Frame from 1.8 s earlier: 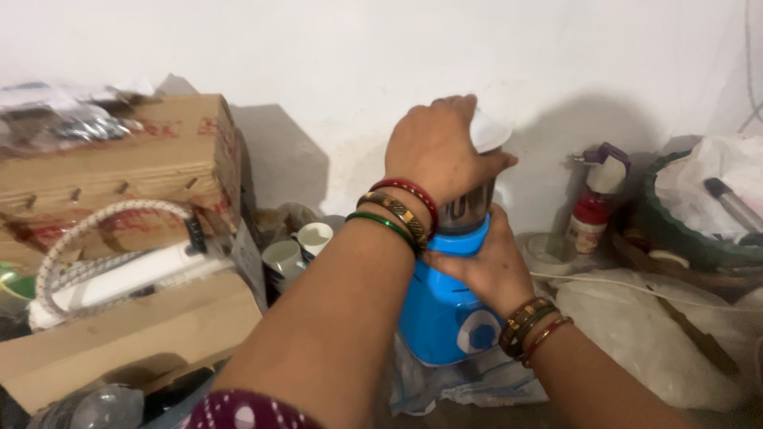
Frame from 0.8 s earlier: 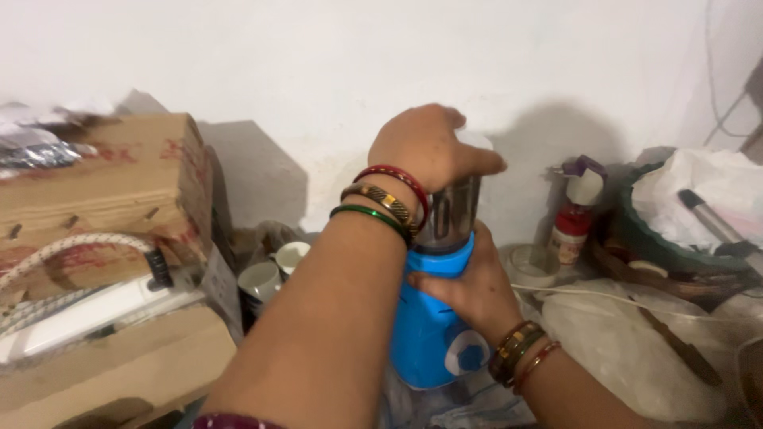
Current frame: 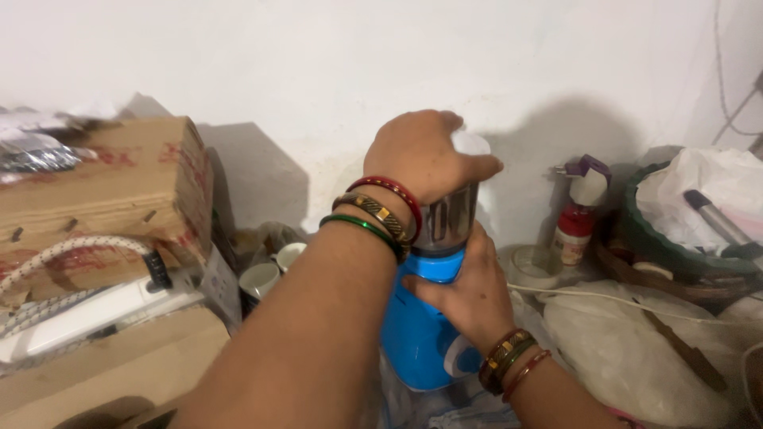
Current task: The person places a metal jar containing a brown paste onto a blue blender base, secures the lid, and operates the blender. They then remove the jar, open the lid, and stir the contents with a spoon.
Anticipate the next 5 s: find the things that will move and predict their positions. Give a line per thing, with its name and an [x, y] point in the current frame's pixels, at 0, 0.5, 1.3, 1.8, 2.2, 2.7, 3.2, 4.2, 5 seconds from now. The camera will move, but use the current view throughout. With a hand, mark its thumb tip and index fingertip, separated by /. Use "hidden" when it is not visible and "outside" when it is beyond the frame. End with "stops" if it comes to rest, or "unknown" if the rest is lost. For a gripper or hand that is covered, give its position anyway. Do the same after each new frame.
left hand: [495, 169]/[451, 126] [496, 177]/[450, 152] [495, 171]/[455, 137] [497, 171]/[454, 140] [494, 175]/[445, 157] [492, 177]/[443, 159] [492, 177]/[445, 157] [485, 193]/[455, 141] [489, 184]/[445, 148]
right hand: [408, 280]/[449, 220] [407, 280]/[440, 220] [409, 282]/[453, 219] [412, 286]/[455, 217] [401, 275]/[458, 217] [406, 284]/[463, 223] [405, 283]/[455, 219] [452, 296]/[473, 238] [470, 376]/[471, 374]

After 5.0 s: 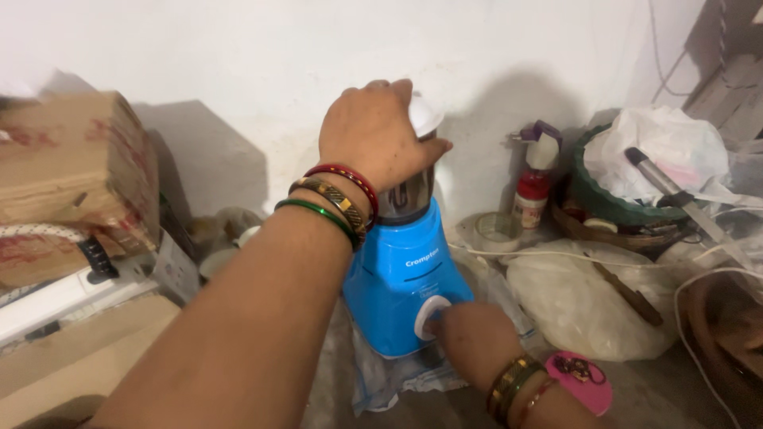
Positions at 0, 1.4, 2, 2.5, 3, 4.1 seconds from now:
left hand: [447, 147]/[402, 113] [431, 95]/[419, 101] [430, 100]/[415, 95] [430, 100]/[413, 95] [432, 101]/[413, 94] [435, 102]/[417, 95]
right hand: [441, 337]/[442, 335] [437, 330]/[446, 338] [436, 323]/[452, 337] stops

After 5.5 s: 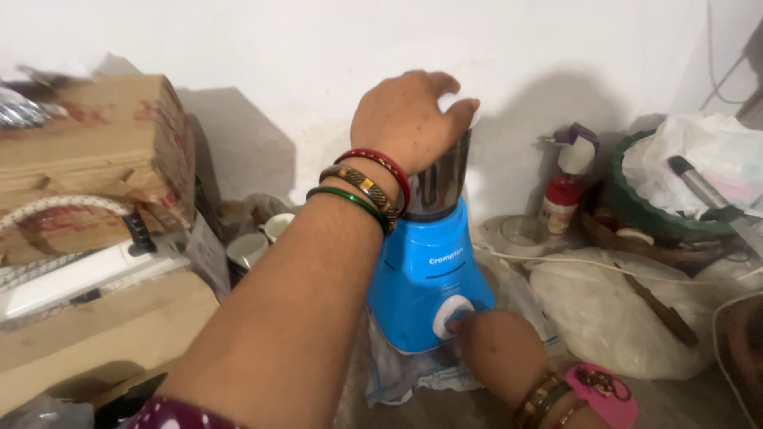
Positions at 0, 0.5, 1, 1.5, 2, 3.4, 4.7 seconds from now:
right hand: [463, 332]/[455, 330] [457, 319]/[467, 350] [458, 317]/[461, 350] [458, 319]/[464, 351] [467, 333]/[457, 328] [459, 319]/[470, 351] [460, 317]/[466, 351]

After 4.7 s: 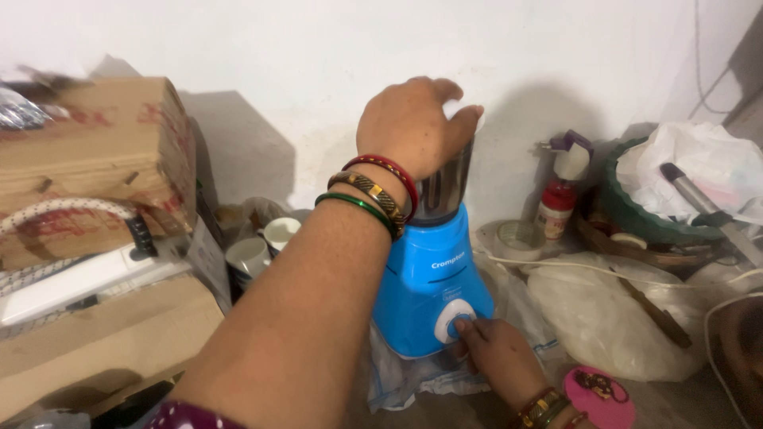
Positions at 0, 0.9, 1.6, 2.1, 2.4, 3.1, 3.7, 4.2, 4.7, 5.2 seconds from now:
steel blender jar: [440, 182] [439, 183] [439, 185] [441, 183] [440, 184] [439, 185] [434, 183] [439, 170] [410, 105] [345, 326]
white plastic jar lid: [453, 108] [451, 108] [453, 110] [454, 107] [452, 110] [452, 107] [450, 119] [438, 117] [392, 32] [346, 294]
left hand: [474, 112]/[452, 98] [474, 108]/[452, 95] [477, 111]/[455, 98] [478, 109]/[454, 97] [478, 112]/[455, 98] [476, 110]/[454, 97] [491, 141]/[451, 99] [458, 157]/[409, 92] [445, 90]/[317, 20] [398, 327]/[273, 265]
right hand: [459, 322]/[464, 356] [470, 340]/[455, 333] [469, 341]/[455, 334] [460, 321]/[466, 356] [459, 321]/[464, 356] [470, 340]/[456, 335] [412, 262]/[457, 194] [412, 265]/[450, 196] [416, 255]/[455, 188] [423, 222]/[486, 145]

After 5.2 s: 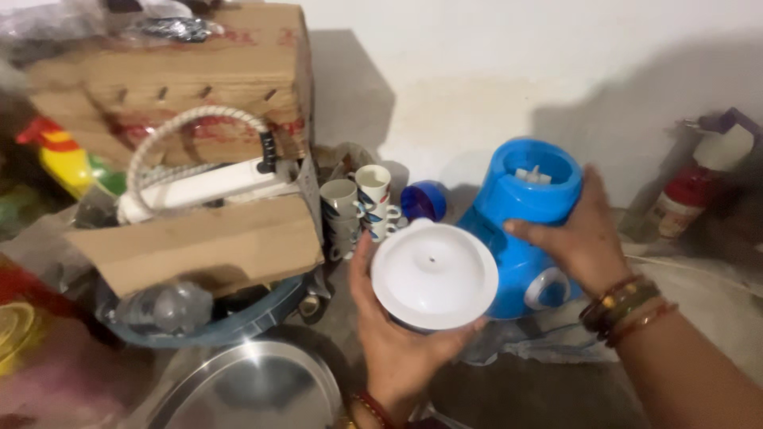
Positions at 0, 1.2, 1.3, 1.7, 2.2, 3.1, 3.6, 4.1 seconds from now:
steel blender jar: [429, 304] [386, 335] [386, 332] [387, 334] [390, 325] [418, 346] [385, 333] [390, 322]
white plastic jar lid: [434, 273] [395, 303] [393, 297] [390, 306] [399, 279] [339, 243] [345, 238] [345, 209]
left hand: [483, 315]/[366, 234] [429, 351]/[340, 289] [424, 350]/[336, 283] [407, 324]/[369, 280] [422, 364]/[364, 272] [296, 242]/[331, 220] [294, 236]/[328, 217] [301, 222]/[334, 204]
right hand: [509, 219]/[594, 150] [382, 352]/[358, 274] [375, 359]/[347, 293] [376, 363]/[355, 299] [423, 267]/[415, 255] [450, 385]/[448, 368] [402, 321]/[389, 301] [464, 365]/[456, 349]

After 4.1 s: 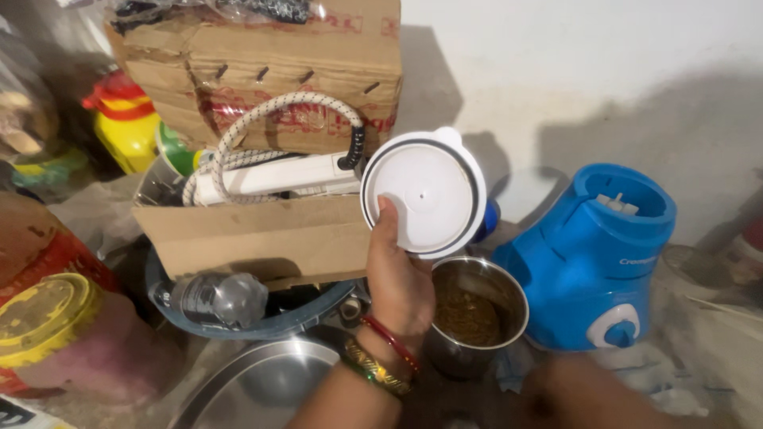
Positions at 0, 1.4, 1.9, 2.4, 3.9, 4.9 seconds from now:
white plastic jar lid: [423, 194] [438, 221] [417, 217] [421, 220] [430, 223] [432, 225]
metal spoon: hidden hidden [503, 288] [497, 271] hidden hidden
left hand: [380, 203]/[409, 188] [392, 218]/[403, 210] [371, 227]/[395, 212] [374, 227]/[396, 209] [387, 227]/[391, 213] [391, 229]/[397, 214]
right hand: [534, 373]/[522, 355] [496, 309]/[498, 313] [547, 286]/[523, 285] [533, 300]/[502, 276] [592, 381]/[575, 365] [491, 296]/[493, 308]

